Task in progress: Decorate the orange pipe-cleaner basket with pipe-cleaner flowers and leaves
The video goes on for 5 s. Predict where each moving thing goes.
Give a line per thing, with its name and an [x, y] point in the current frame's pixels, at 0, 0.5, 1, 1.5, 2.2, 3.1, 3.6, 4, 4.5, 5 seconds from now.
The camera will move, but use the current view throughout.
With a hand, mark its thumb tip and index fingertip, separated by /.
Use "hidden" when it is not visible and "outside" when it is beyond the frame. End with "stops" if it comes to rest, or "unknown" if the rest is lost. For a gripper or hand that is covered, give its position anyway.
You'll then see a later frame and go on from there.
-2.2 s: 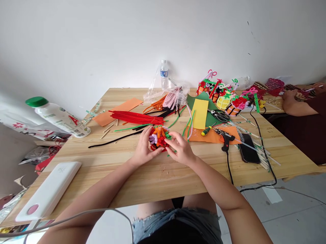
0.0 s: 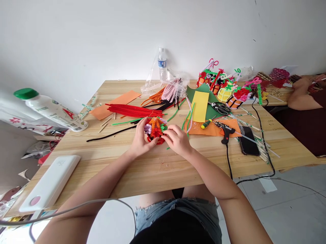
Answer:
orange pipe-cleaner basket with flowers: [155, 129] [153, 130] [152, 129] [149, 128] [149, 128] [149, 128] [151, 127] [156, 128] stops
black hot glue gun: [226, 130] [226, 130] [227, 130] [228, 129] [234, 128] [245, 128] [174, 142] [166, 142] stops
left hand: [158, 138]/[149, 118] [151, 139]/[145, 115] [157, 140]/[146, 114] [147, 135]/[141, 114] [147, 136]/[141, 113] [148, 135]/[141, 113] [151, 136]/[143, 114] [159, 139]/[147, 116] stops
right hand: [163, 135]/[163, 134] [198, 116]/[196, 120] [223, 137]/[228, 140] [224, 134]/[227, 136] [225, 133]/[229, 130] [235, 135]/[234, 130] [175, 148]/[174, 146] [169, 150]/[168, 146] [168, 149]/[170, 137] [169, 151]/[172, 136]

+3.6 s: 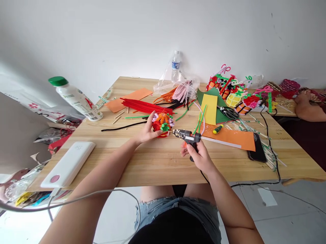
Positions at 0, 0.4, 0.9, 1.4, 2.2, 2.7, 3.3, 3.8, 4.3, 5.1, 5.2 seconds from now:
orange pipe-cleaner basket with flowers: [163, 124] [167, 125] [169, 125] [169, 125] [169, 126] stops
black hot glue gun: [190, 138] [183, 138] [181, 137] [182, 138] [186, 140] [187, 140] [190, 140] [236, 126] [236, 131] [238, 138] [238, 138]
left hand: [162, 132]/[156, 111] [170, 136]/[160, 113] [172, 136]/[161, 113] [172, 136]/[161, 114] [173, 136]/[164, 116] stops
right hand: [187, 145]/[185, 143] [181, 146]/[180, 143] [180, 146]/[182, 134] [181, 147]/[184, 134] [184, 148]/[187, 136] [185, 148]/[186, 138] [189, 148]/[186, 143] [231, 128]/[232, 132] [236, 131]/[236, 134] [238, 135]/[237, 139] [237, 136]/[236, 139]

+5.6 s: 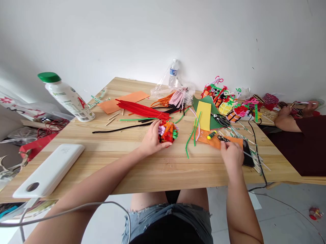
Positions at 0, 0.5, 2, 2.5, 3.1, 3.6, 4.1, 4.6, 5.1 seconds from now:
orange pipe-cleaner basket with flowers: [168, 132] [167, 132] [167, 133] [167, 134] [166, 135] [163, 133] [163, 134] [161, 134] [165, 134]
left hand: [172, 144]/[162, 120] [171, 143]/[162, 120] [169, 142]/[164, 121] [168, 140]/[163, 121] [167, 140]/[163, 121] [159, 133]/[160, 119] [157, 135]/[161, 121] [154, 135]/[162, 122] [161, 135]/[161, 121]
right hand: [219, 142]/[220, 146] [170, 144]/[172, 142] [172, 136]/[174, 138] [172, 139]/[169, 141] [180, 133]/[176, 132] [174, 135]/[174, 130] [168, 141]/[174, 130] [166, 144]/[171, 132] [171, 140]/[176, 128]

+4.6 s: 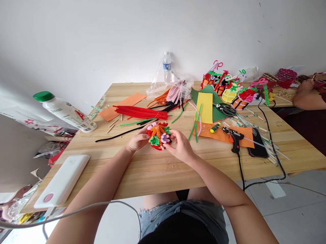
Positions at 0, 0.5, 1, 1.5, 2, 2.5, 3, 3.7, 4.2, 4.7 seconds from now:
orange pipe-cleaner basket with flowers: [158, 135] [163, 134] [166, 133] stops
left hand: [151, 136]/[158, 122] [158, 135]/[158, 121] [163, 136]/[158, 123] stops
right hand: [165, 144]/[168, 131] [170, 139]/[174, 127] [175, 136]/[177, 125] stops

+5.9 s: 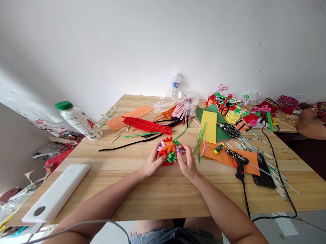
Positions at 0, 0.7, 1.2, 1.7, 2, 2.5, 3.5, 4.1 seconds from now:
left hand: [166, 154]/[163, 141] [165, 155]/[162, 141] [165, 155]/[162, 141] [169, 156]/[163, 142] [170, 157]/[164, 143] [172, 160]/[166, 143] [172, 160]/[166, 143] [173, 162]/[166, 141]

